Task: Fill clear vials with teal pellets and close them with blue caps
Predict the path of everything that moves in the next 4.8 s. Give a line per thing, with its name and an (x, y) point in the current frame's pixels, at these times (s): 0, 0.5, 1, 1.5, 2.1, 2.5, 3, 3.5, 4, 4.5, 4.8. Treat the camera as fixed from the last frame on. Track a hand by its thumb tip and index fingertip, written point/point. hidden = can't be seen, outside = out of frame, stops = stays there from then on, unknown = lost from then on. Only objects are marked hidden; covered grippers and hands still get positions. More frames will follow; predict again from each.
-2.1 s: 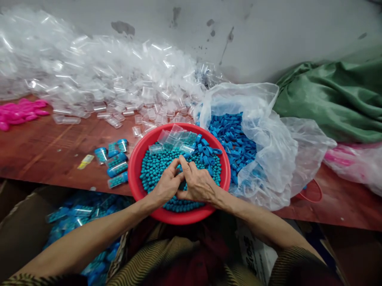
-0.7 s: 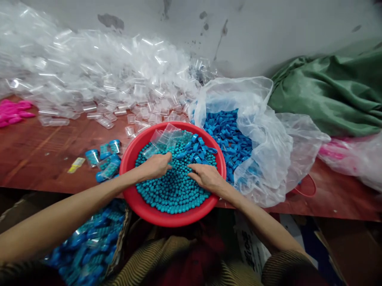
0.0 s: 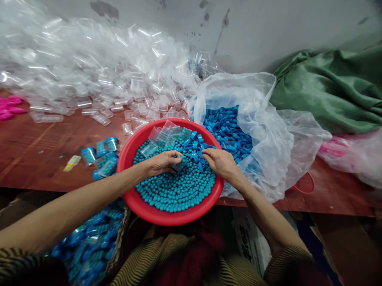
clear vial of teal pellets: (178, 163) (171, 169) (176, 170) (176, 171) (175, 175) (176, 175) (175, 176) (172, 177) (175, 170) (173, 169) (111, 154)
blue cap: (205, 153) (186, 158) (179, 164) (180, 166) (176, 170) (177, 170) (176, 171) (174, 171) (176, 166) (174, 165) (119, 151)
left hand: (184, 160)/(183, 158) (180, 166)/(175, 165) (182, 172)/(180, 162) (183, 173)/(182, 164) (182, 173)/(180, 166) (179, 175)/(180, 165) (179, 175)/(180, 168) (179, 174)/(178, 168) (178, 172)/(180, 160) (178, 168)/(179, 163) (119, 156)/(118, 145)
right hand: (202, 156)/(199, 153) (188, 160)/(183, 157) (182, 166)/(178, 164) (185, 168)/(182, 166) (183, 173)/(179, 174) (183, 173)/(177, 171) (184, 179)/(178, 173) (187, 178)/(185, 165) (168, 195)/(175, 156) (165, 187)/(172, 157) (175, 184)/(173, 164)

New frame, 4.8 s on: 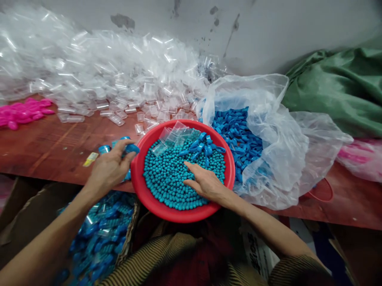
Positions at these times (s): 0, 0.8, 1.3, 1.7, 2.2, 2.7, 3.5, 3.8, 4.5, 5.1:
clear vial of teal pellets: (127, 151) (123, 161) (121, 166) stops
clear vial of teal pellets: hidden (165, 155) (185, 167) (182, 165) (181, 167) (187, 168) (189, 169) stops
left hand: (134, 153)/(133, 143) (168, 160)/(165, 157) (196, 168)/(189, 166) (189, 163)/(182, 160) (190, 163)/(186, 162) (194, 169)/(191, 166) (195, 173)/(193, 157) (194, 171)/(193, 161) (193, 172)/(189, 162) (196, 170)/(192, 165)
right hand: (184, 183)/(182, 163) (203, 171)/(199, 162) (204, 164)/(201, 158) (194, 151)/(192, 153) (193, 166)/(188, 159) (194, 161)/(189, 158) (197, 166)/(189, 166) (196, 170)/(188, 171) (190, 173)/(187, 161) (181, 186)/(186, 161)

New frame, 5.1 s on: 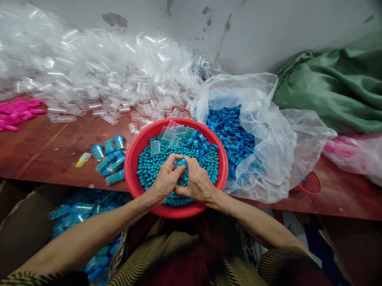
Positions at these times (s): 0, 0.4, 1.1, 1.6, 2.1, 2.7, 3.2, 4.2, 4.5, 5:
clear vial of teal pellets: (107, 162) (107, 162) (107, 162) (75, 166) (59, 170) stops
clear vial of teal pellets: (181, 168) (177, 166) (94, 156) hidden hidden hidden hidden hidden hidden hidden
blue cap: (182, 163) (180, 162) (96, 150) hidden hidden hidden hidden hidden hidden hidden
clear vial of teal pellets: hidden hidden hidden hidden hidden hidden (179, 164) (180, 167) (181, 180) (171, 171)
left hand: (189, 166)/(185, 161) (182, 164)/(180, 157) (97, 158)/(90, 149) (120, 165)/(121, 158) (149, 150)/(159, 150) (164, 163)/(162, 157) (181, 169)/(183, 166) (186, 163)/(182, 166) (192, 177)/(187, 178) (179, 166)/(175, 168)
right hand: (175, 183)/(180, 158) (172, 186)/(179, 148) (180, 182)/(175, 162) (179, 182)/(173, 168) (179, 179)/(174, 169) (199, 168)/(194, 160) (200, 166)/(195, 158) (185, 172)/(184, 163) (187, 184)/(189, 180) (194, 139)/(192, 139)

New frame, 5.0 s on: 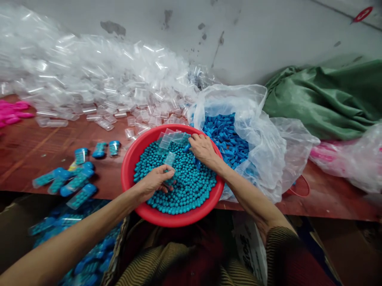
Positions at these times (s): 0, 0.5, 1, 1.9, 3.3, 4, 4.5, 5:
clear vial of teal pellets: (169, 178) (168, 174) (169, 172) (173, 171) (175, 173) (176, 174) (174, 177) (176, 172)
blue cap: hidden (191, 156) (187, 155) (177, 166) (177, 168) (180, 170) (176, 172) (177, 168)
left hand: (178, 172)/(173, 175) (174, 165)/(171, 168) (174, 168)/(172, 168) (179, 176)/(179, 160) (179, 173)/(179, 157) (182, 174)/(181, 165) (179, 178)/(181, 163) (182, 173)/(183, 160)
right hand: (192, 145)/(190, 145) (193, 152)/(192, 149) (187, 159)/(186, 153) (181, 167)/(175, 168) (167, 191)/(176, 154) (175, 182)/(173, 164) (180, 173)/(176, 169) (172, 184)/(178, 161)

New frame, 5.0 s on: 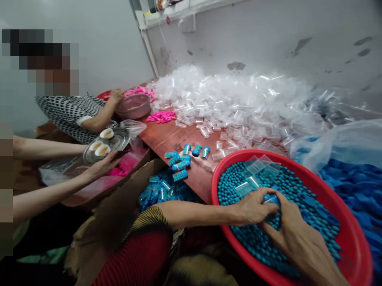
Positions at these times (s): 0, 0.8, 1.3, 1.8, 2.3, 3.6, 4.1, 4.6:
clear vial of teal pellets: (270, 203) (264, 199) (194, 153) hidden hidden (200, 160) stops
clear vial of teal pellets: hidden hidden hidden hidden hidden (274, 206) (265, 196) (257, 199)
left hand: (279, 209)/(282, 195) (274, 199)/(277, 194) (201, 153)/(199, 145) (254, 157)/(256, 137) (246, 162)/(247, 156) (289, 210)/(279, 205) (278, 203)/(268, 200) (264, 206)/(260, 203)
right hand: (261, 212)/(274, 192) (260, 215)/(269, 186) (268, 211)/(262, 196) (249, 193)/(236, 189) (254, 199)/(250, 195) (295, 189)/(290, 192) (274, 190)/(274, 184) (276, 203)/(276, 196)

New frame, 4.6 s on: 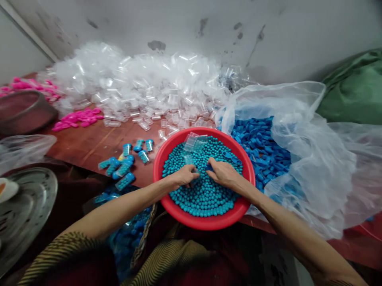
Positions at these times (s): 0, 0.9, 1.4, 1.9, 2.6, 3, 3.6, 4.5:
right hand: (207, 169)/(207, 163) (128, 164)/(95, 160) (151, 182)/(146, 183) (51, 247)/(53, 226) outside/(10, 226) outside/(9, 235) outside/(2, 242) outside

